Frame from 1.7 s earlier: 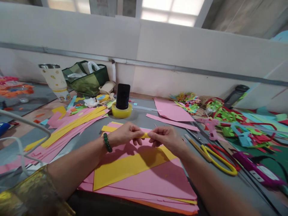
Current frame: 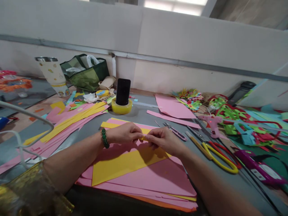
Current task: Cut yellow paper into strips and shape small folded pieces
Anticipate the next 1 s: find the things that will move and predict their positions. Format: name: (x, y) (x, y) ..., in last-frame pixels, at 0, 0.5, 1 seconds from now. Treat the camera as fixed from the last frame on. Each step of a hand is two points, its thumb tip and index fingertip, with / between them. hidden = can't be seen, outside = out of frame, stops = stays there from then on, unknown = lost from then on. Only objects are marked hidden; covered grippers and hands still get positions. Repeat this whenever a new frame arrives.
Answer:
small folded yellow paper piece: (143, 138) (147, 132) (149, 131)
left hand: (146, 136)/(138, 144) (147, 131)/(142, 141) (148, 132)/(146, 142)
right hand: (143, 136)/(146, 144) (154, 130)/(155, 134) (148, 135)/(145, 130)

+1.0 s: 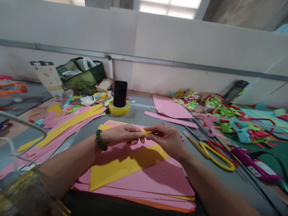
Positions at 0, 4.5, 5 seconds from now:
small folded yellow paper piece: (146, 133) (131, 113) (131, 113)
left hand: (145, 134)/(143, 143) (140, 116)/(141, 119) (141, 116)/(140, 120)

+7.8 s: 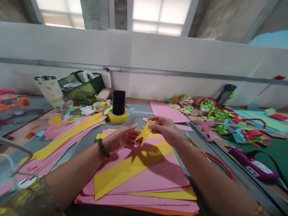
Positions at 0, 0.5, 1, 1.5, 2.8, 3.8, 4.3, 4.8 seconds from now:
small folded yellow paper piece: (145, 133) (139, 136) (139, 137) (142, 137) (160, 123) (158, 126) stops
wide yellow paper strip: (132, 167) (132, 167) (132, 167) (132, 167) (132, 167) (132, 167) (132, 167) (145, 158)
left hand: (140, 127)/(145, 137) (145, 138)/(146, 142) (144, 137)/(144, 142) (144, 134)/(136, 142) (137, 127)/(136, 127) unknown
right hand: (147, 126)/(148, 121) (141, 131)/(143, 127) (142, 129)/(143, 126) (143, 129)/(144, 126) (163, 117)/(164, 115) (164, 126)/(164, 126) unknown

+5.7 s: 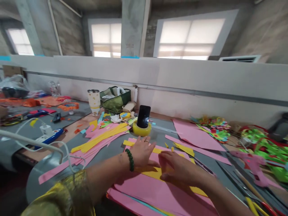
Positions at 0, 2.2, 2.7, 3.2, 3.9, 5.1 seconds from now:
light blue paper strip: (101, 118) (101, 118) hidden hidden (160, 148) (164, 156)
right hand: (164, 177)/(160, 157) (165, 167)/(162, 162) (164, 167)/(162, 161) (164, 166)/(162, 160) (166, 164)/(159, 165) (172, 147)/(175, 142)

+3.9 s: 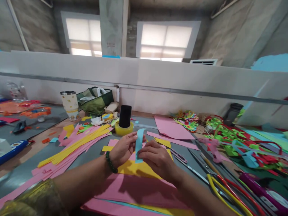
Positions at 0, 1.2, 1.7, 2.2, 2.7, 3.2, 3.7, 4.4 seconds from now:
light blue paper strip: (140, 145) (144, 151) (144, 153) (146, 147) (145, 141) (144, 141) (138, 139) (131, 157)
left hand: (141, 137)/(143, 134) (146, 153)/(147, 159) (147, 152)/(147, 160) (148, 155)/(145, 158) (140, 139)/(133, 143) (138, 138)/(132, 140) (135, 133)/(138, 133) (142, 147)/(139, 150)
right hand: (143, 159)/(137, 161) (148, 142)/(152, 136) (147, 145)/(150, 139) (149, 141)/(153, 137) (153, 138)/(155, 133) (153, 142)/(155, 139) (146, 142)/(149, 141) (181, 159)/(180, 159)

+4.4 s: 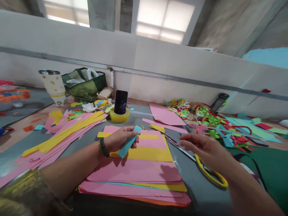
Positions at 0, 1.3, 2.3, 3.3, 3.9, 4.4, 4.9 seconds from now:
scissors with yellow and red handles: (205, 166) (205, 166) (205, 166) (205, 166) (211, 160) (179, 151) (168, 146)
light blue paper strip: (130, 142) (142, 131) (144, 138) (131, 132) (132, 129) (131, 125) (130, 126)
left hand: (141, 132)/(138, 135) (136, 130)/(132, 133) (133, 119)/(140, 134) (137, 136)/(137, 137) (135, 133)/(136, 132) (137, 130)/(136, 131) (138, 131)/(136, 132)
right hand: (179, 142)/(176, 141) (150, 130)/(150, 132) (153, 128)/(151, 128) (161, 148)/(156, 138) (212, 159)/(210, 146) (175, 160)/(174, 134) (165, 156)/(163, 134)

